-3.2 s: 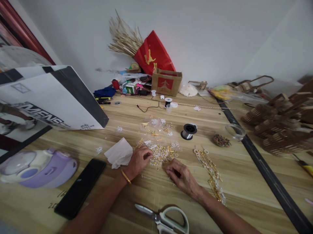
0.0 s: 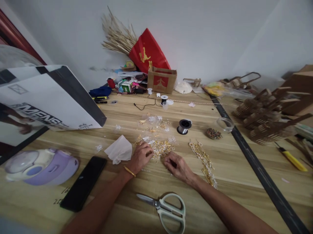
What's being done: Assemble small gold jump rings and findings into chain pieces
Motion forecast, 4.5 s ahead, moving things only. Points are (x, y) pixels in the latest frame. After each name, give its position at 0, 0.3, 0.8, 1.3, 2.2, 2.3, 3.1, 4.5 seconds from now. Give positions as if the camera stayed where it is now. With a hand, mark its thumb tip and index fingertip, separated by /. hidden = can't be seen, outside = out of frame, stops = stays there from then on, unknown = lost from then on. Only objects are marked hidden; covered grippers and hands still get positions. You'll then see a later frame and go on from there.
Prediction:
left hand: (154, 152)/(154, 154) (153, 152)/(153, 155) (154, 151)/(154, 152) (158, 152)/(159, 153) (150, 145)/(154, 145) (149, 145)/(153, 144) unknown

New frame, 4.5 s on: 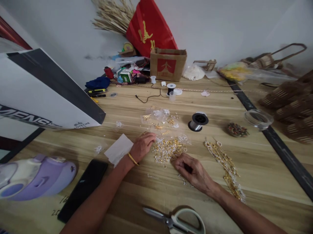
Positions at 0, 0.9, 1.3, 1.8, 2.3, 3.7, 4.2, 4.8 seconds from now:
left hand: (152, 141)/(156, 144) (152, 148)/(154, 150) (153, 149)/(154, 151) (155, 149)/(157, 150) (157, 150)/(159, 151) (157, 156)/(158, 160) (160, 157)/(158, 161) (159, 154)/(160, 155)

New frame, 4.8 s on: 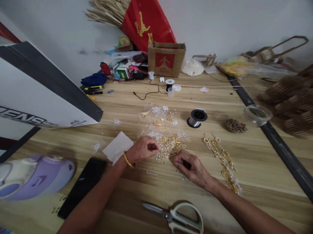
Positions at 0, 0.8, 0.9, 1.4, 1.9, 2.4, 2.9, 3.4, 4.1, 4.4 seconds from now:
small gold jump ring: (158, 150) (164, 151) (164, 151) (167, 156) (169, 160) (170, 160) (171, 161) (170, 160) hidden hidden
left hand: (158, 151)/(159, 152) (164, 153)/(165, 152) (164, 154)/(165, 153) (168, 158)/(168, 155) (171, 163)/(170, 160) (169, 164)/(170, 162) (168, 164)/(171, 162) (167, 163)/(170, 162) (177, 173)/(178, 174) (178, 172)/(177, 173)

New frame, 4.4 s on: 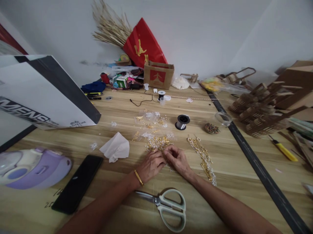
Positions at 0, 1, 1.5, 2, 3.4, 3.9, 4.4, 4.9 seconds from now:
left hand: (166, 164)/(166, 165) (164, 163)/(163, 165) (165, 162)/(166, 163) (168, 161)/(169, 162) (168, 161)/(168, 163) (162, 158)/(162, 161) (161, 162)/(161, 165) (161, 162)/(161, 165)
right hand: (164, 152)/(165, 155) (165, 150)/(167, 153) (166, 150)/(167, 153) (169, 147)/(169, 151) (168, 148)/(169, 151) (166, 154)/(166, 157) (169, 158)/(170, 161) (169, 158)/(169, 161)

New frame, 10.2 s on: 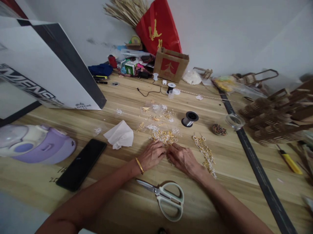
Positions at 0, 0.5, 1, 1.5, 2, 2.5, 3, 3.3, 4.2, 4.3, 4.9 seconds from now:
thin clear line strung with small gold findings: (170, 163) (170, 163) (170, 163) (170, 163) (170, 163) (171, 162) (172, 161) (172, 161) (172, 161) (172, 161) (179, 164)
right hand: (169, 153)/(170, 155) (169, 154)/(167, 155) (167, 154)/(166, 155) (167, 154)/(167, 155) (166, 153)/(166, 155) (167, 153)/(167, 155) (166, 152)/(165, 154) (166, 152)/(166, 154) (166, 151)/(167, 154) (168, 149)/(168, 151) (189, 133)/(184, 139)

